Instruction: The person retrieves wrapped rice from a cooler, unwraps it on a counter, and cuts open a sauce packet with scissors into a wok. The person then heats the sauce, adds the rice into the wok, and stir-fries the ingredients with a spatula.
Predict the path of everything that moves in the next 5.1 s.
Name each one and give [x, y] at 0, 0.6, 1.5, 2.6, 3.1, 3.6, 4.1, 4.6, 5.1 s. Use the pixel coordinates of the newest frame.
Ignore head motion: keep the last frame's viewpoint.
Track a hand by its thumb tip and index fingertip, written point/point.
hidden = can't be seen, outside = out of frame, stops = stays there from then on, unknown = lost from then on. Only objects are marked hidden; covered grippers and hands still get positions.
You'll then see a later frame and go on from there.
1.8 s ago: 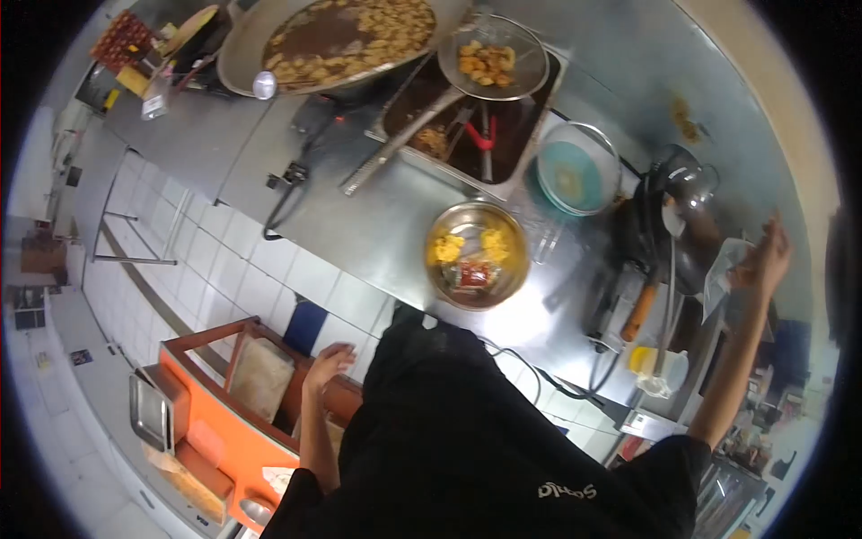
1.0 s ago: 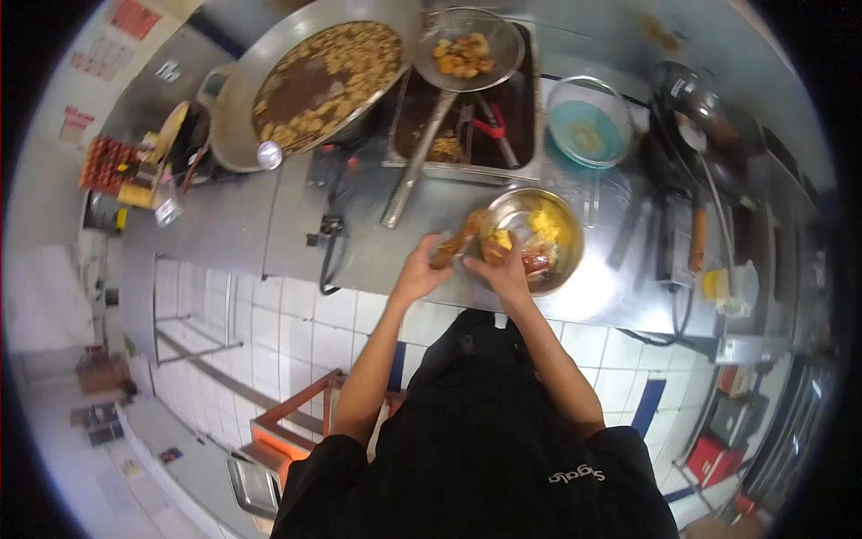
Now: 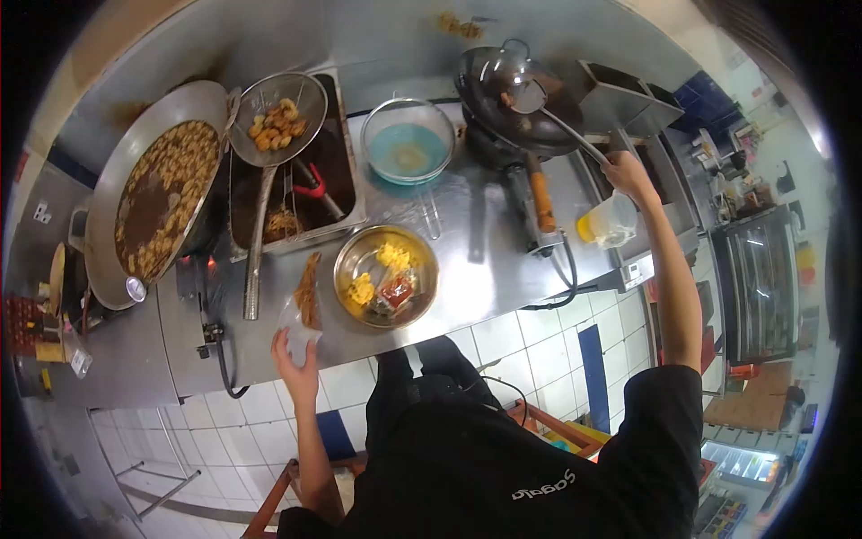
long metal spatula: [566, 128] [614, 128] [579, 125] [576, 141] [559, 122] [552, 148] [576, 163] [549, 130] [569, 151]
left hand: [312, 344]/[286, 329] [419, 431]/[410, 433] [464, 420]/[456, 421] [427, 449]/[426, 448] [344, 420]/[345, 419] [350, 416]/[351, 418] [335, 416]/[336, 416] [330, 411]/[332, 408] [435, 330]/[437, 317]
right hand: [604, 171]/[604, 175] [661, 177]/[655, 159] [618, 154]/[612, 151] [624, 175]/[615, 166] [596, 155]/[589, 145] [608, 167]/[599, 171] [633, 185]/[622, 178] [578, 157]/[574, 152] [606, 175]/[602, 172]

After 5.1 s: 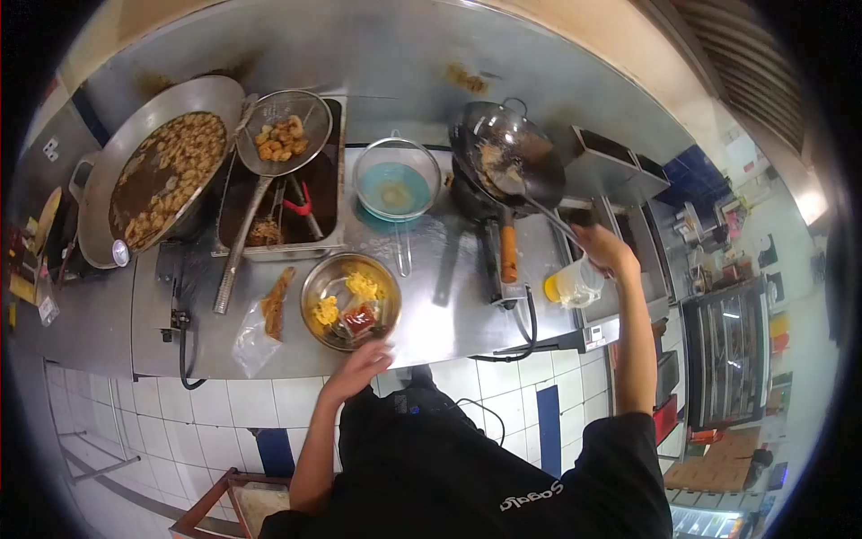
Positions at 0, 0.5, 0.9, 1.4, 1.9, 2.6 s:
long metal spatula: [541, 209] [596, 197] [565, 203] [548, 202] [543, 219] hidden
left hand: [387, 357]/[391, 346] [516, 264]/[519, 272] [491, 320]/[490, 307] [159, 351]/[159, 348] [165, 336]/[164, 334] [169, 334]/[167, 331]
right hand: [573, 234]/[570, 232] [635, 218]/[624, 210] [620, 225]/[610, 217] [590, 231]/[579, 223] [591, 246]/[586, 239] [553, 226]/[555, 226]

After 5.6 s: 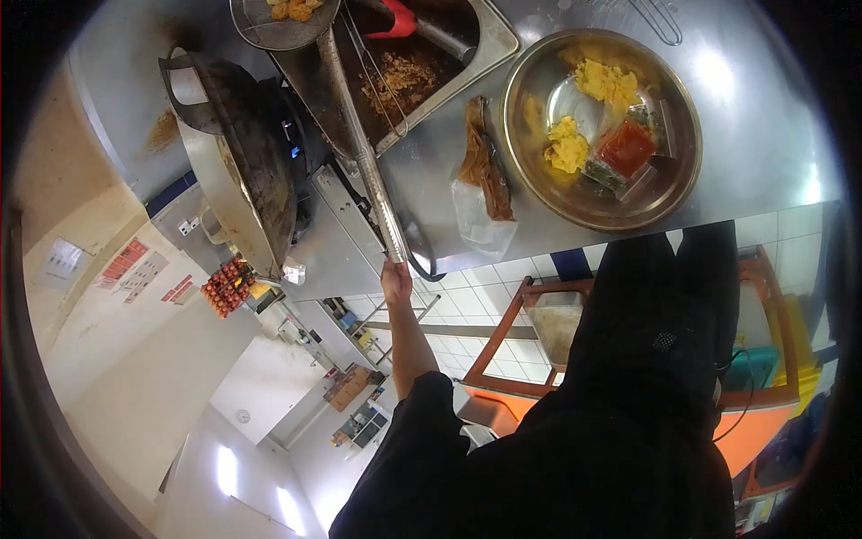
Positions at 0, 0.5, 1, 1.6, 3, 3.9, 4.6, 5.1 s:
red sauce packet: [625, 148] [625, 148] [625, 148] [625, 148] [618, 158] [594, 319] [676, 461] [663, 453]

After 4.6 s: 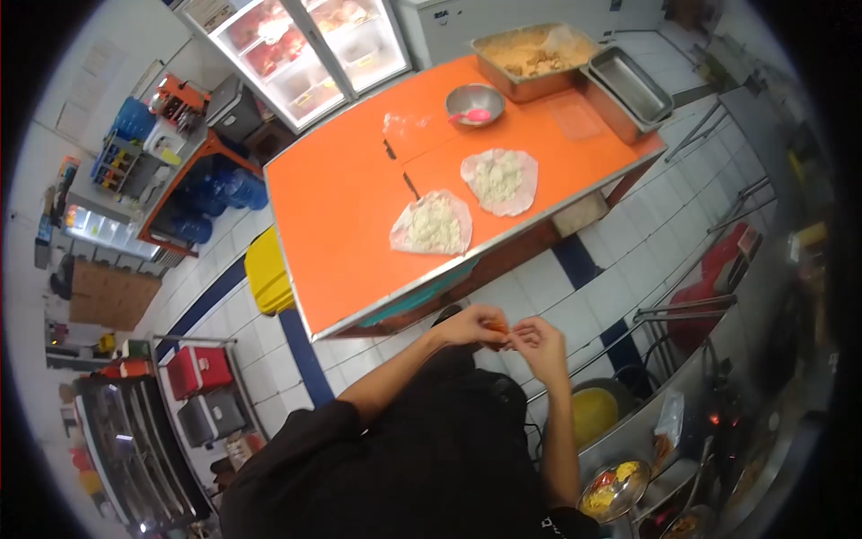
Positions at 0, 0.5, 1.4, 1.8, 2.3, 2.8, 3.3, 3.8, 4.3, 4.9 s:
red sauce packet: [498, 329] [532, 347] [588, 377] [613, 436] [656, 409] [723, 218] [736, 166] [749, 131] [787, 176] [801, 235]
black-handled scissors: hidden hidden hidden hidden hidden hidden hidden [830, 248] hidden [802, 244]
left hand: [506, 340]/[505, 336] [446, 247]/[450, 246] [592, 402]/[594, 403] [621, 453]/[623, 452] [675, 417]/[674, 416] [743, 222]/[742, 224] [754, 165]/[752, 165] [764, 133]/[762, 133] [797, 176]/[796, 178] [812, 228]/[811, 232]
right hand: [517, 332]/[517, 328] [452, 243]/[457, 241] [594, 417]/[591, 421] [625, 467]/[624, 470] [672, 426]/[673, 426] [770, 267]/[775, 274] unknown

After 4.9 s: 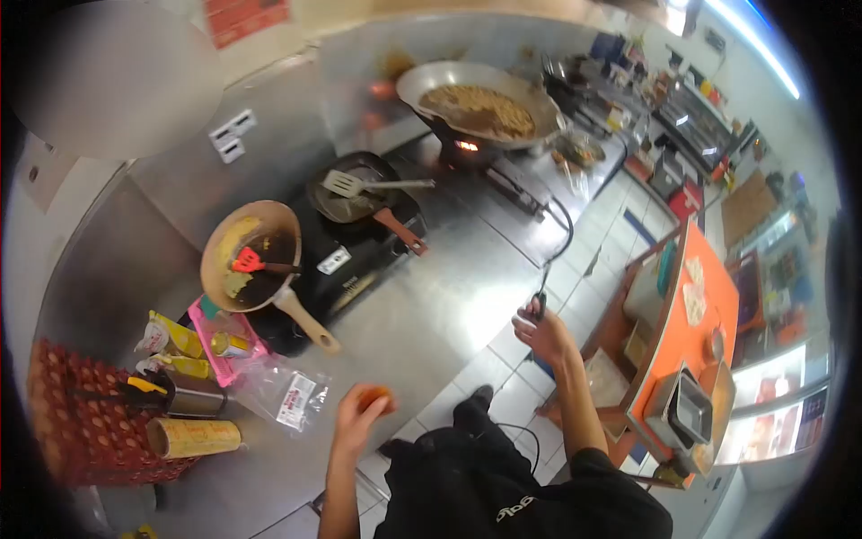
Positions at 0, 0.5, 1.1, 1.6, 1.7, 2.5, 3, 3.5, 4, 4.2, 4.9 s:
red sauce packet: [377, 399] [619, 273] [656, 202] [655, 158] [653, 151] [641, 126] [620, 111] [606, 101] [618, 92] stops
black-handled scissors: [539, 303] [620, 317] [657, 226] [659, 174] [657, 165] [643, 132] [623, 118] [599, 143] stops
left hand: [385, 400]/[385, 393] [625, 275]/[622, 276] [661, 207]/[661, 209] [660, 160]/[659, 162] [658, 154]/[657, 155] [645, 127]/[644, 128] [625, 113]/[623, 113] [608, 100]/[606, 100] [621, 93]/[620, 91] [624, 90]/[621, 85] [620, 82]/[618, 81]
right hand: [537, 304]/[526, 307] [630, 322]/[631, 326] [663, 225]/[669, 231] [663, 173]/[669, 179] [662, 165]/[668, 171] [652, 134]/[654, 134] [634, 117]/[633, 117] [607, 141]/[606, 137] [620, 98]/[615, 93] stops

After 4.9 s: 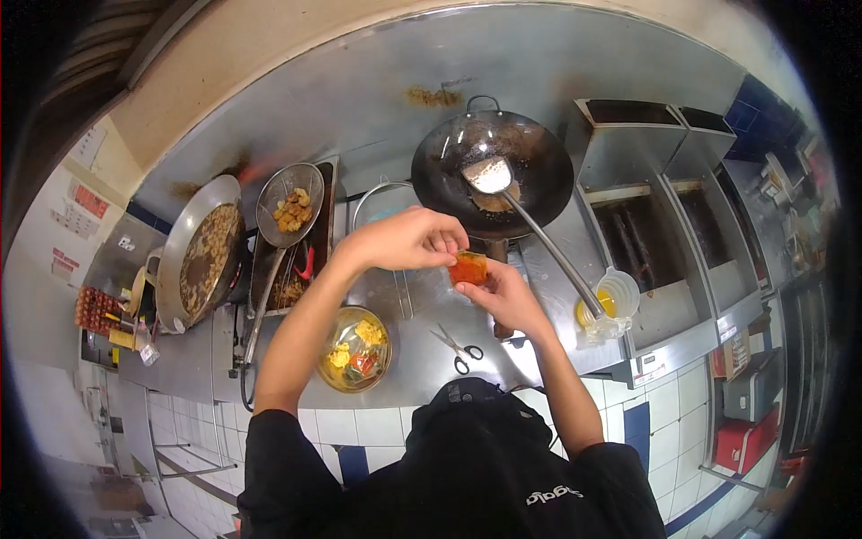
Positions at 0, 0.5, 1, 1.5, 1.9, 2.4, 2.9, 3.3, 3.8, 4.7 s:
red sauce packet: [469, 269] [470, 204] [475, 203] [474, 204] [470, 201] [474, 199] [479, 200] [483, 198] [467, 209] [719, 171]
left hand: [451, 259]/[462, 248] [466, 189]/[464, 190] [473, 193]/[465, 191] [465, 196]/[463, 193] [465, 196]/[463, 190] [470, 195]/[466, 189] [474, 195]/[471, 191] [476, 195]/[476, 195] [467, 197]/[467, 194] [722, 159]/[716, 146]
right hand: [460, 289]/[460, 274] [456, 217]/[451, 213] [459, 201]/[458, 197] [460, 202]/[467, 209] [463, 199]/[458, 200] [468, 200]/[463, 204] [471, 200]/[466, 206] [479, 200]/[473, 205] [534, 296]/[496, 299] outside

